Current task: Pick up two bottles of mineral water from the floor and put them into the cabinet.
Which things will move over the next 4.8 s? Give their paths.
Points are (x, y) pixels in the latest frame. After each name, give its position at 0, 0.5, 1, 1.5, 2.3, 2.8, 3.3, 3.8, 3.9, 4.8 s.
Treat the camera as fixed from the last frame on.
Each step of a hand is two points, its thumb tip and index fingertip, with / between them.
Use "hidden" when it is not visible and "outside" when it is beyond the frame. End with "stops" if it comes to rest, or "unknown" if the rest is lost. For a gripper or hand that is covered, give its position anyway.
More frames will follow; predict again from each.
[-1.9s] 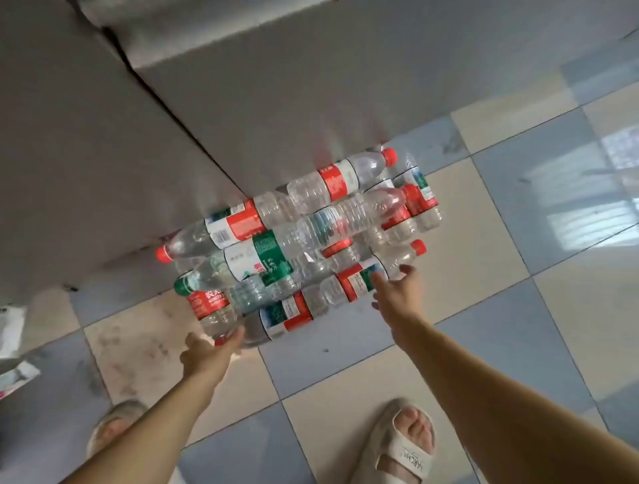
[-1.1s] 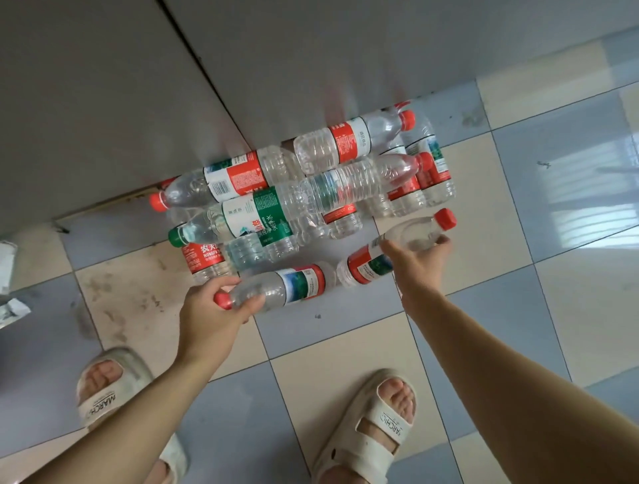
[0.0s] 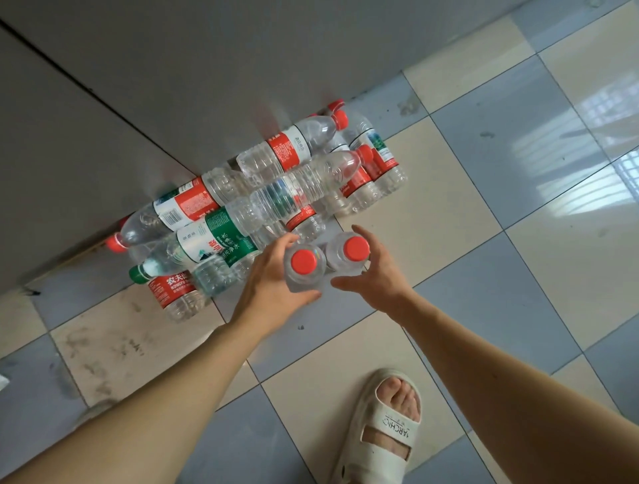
red-capped water bottle with red label: (347, 252) (366, 256) hidden hidden hidden hidden hidden hidden hidden hidden
left hand: (320, 297)/(300, 238) (327, 285)/(298, 250) unknown
right hand: (332, 284)/(344, 230) (347, 286)/(361, 238) unknown

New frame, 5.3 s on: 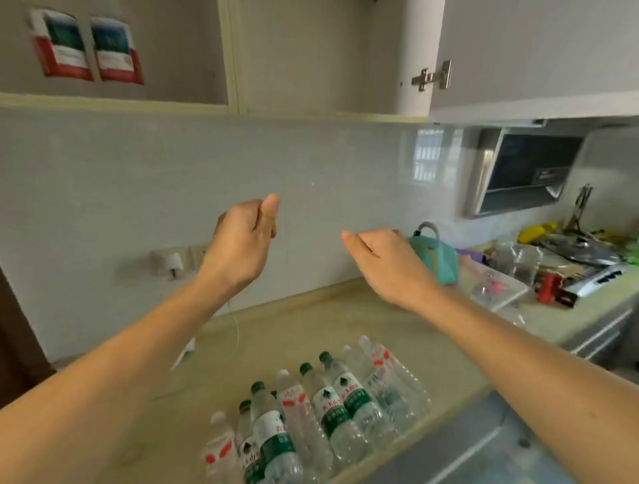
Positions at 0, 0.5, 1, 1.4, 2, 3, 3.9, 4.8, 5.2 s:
left hand: (273, 192)/(267, 235) (395, 474)/outside outside outside outside outside outside outside outside
right hand: (345, 231)/(377, 260) outside outside outside outside outside outside outside outside

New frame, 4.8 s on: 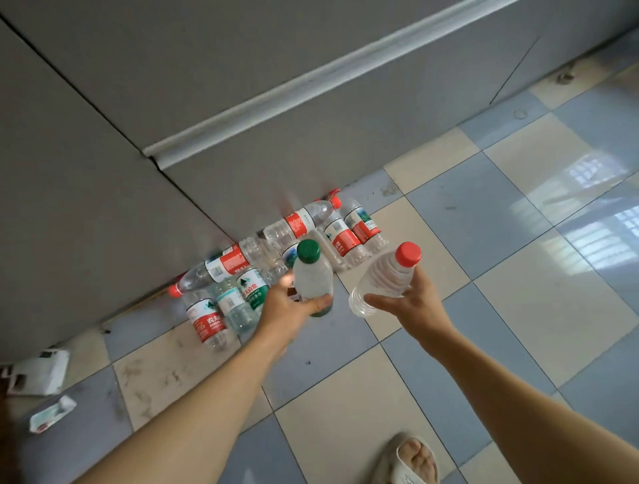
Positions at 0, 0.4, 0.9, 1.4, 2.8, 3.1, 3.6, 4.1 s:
left hand: (333, 296)/(310, 274) (72, 64)/(15, 12) unknown
right hand: (365, 301)/(384, 260) (258, 85)/outside unknown

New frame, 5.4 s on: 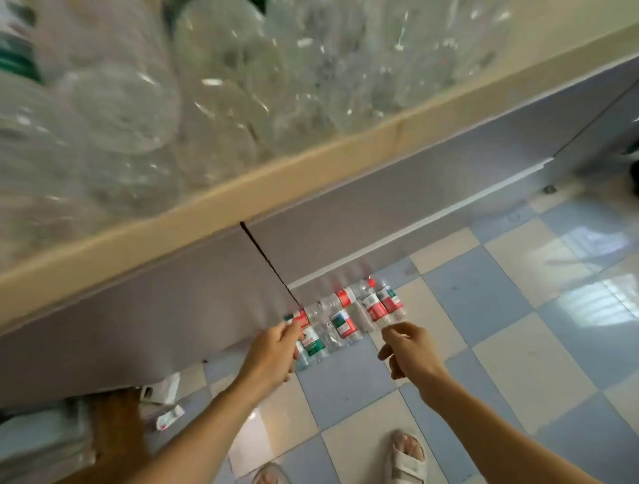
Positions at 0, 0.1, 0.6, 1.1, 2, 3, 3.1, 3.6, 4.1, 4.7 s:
red-capped water bottle with red label: (298, 319) (298, 319) (298, 319) (297, 329) (306, 361) (341, 364) (339, 363) (307, 345) outside hidden
red-capped water bottle with red label: (344, 297) (344, 297) (344, 297) (344, 302) (369, 346) (373, 351) (373, 351) (359, 329) (170, 291) hidden
left hand: (297, 322)/(302, 344) (309, 332)/(311, 347) (321, 324)/(303, 314) (322, 335)/(305, 320) (306, 350)/(303, 357) (350, 372)/(337, 356) (348, 371)/(336, 355) (329, 348)/(309, 335) (32, 426)/outside unknown
right hand: (388, 333)/(380, 335) (384, 341)/(380, 340) (350, 331)/(353, 312) (344, 326)/(344, 299) (362, 341)/(370, 340) (367, 362)/(375, 342) (367, 361)/(375, 342) (346, 345)/(358, 312) (153, 346)/(195, 236) unknown

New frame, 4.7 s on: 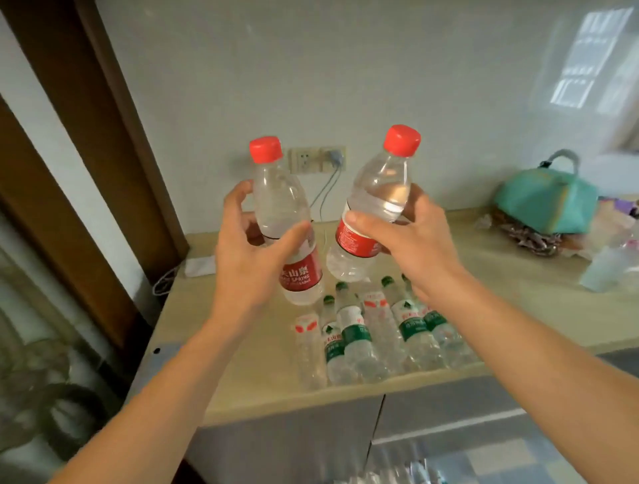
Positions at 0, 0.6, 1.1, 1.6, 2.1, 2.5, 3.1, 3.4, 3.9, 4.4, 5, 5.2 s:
red-capped water bottle with red label: (288, 225) outside outside outside outside outside outside outside hidden hidden hidden hidden
red-capped water bottle with red label: (370, 207) outside outside outside outside outside outside outside hidden hidden hidden hidden
left hand: (308, 226)/(262, 184) outside outside outside outside outside outside (306, 94)/(299, 110) (350, 358)/(340, 380) outside outside outside
right hand: (350, 217)/(370, 191) outside outside outside outside outside outside (387, 96)/(401, 136) (416, 367)/(440, 398) outside outside outside

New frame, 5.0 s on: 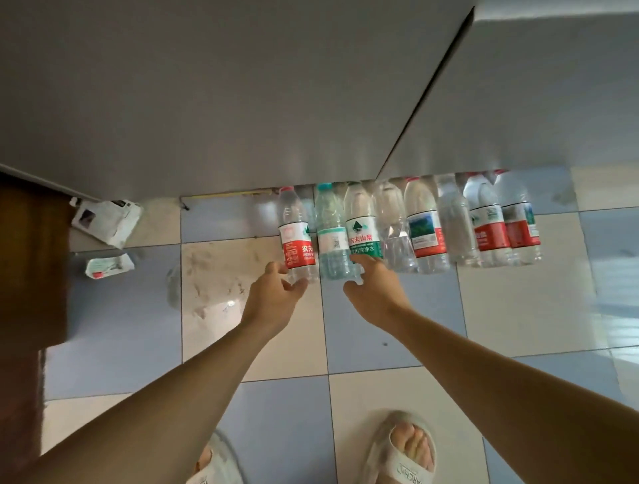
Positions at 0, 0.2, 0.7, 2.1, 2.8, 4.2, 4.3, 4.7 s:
red-capped water bottle with red label: (296, 237) (291, 239) (262, 283) (234, 254) (251, 252) hidden hidden hidden
blue-capped pale blue water bottle: (332, 233) (321, 236) (285, 277) (273, 253) (286, 259) hidden hidden hidden
left hand: (308, 277)/(290, 271) (315, 265)/(284, 253) (287, 322)/(272, 303) (275, 261)/(252, 236) (286, 265)/(269, 236) unknown
right hand: (351, 285)/(349, 252) (342, 275)/(339, 243) (319, 305)/(316, 278) (296, 267)/(308, 230) (291, 279)/(308, 238) unknown

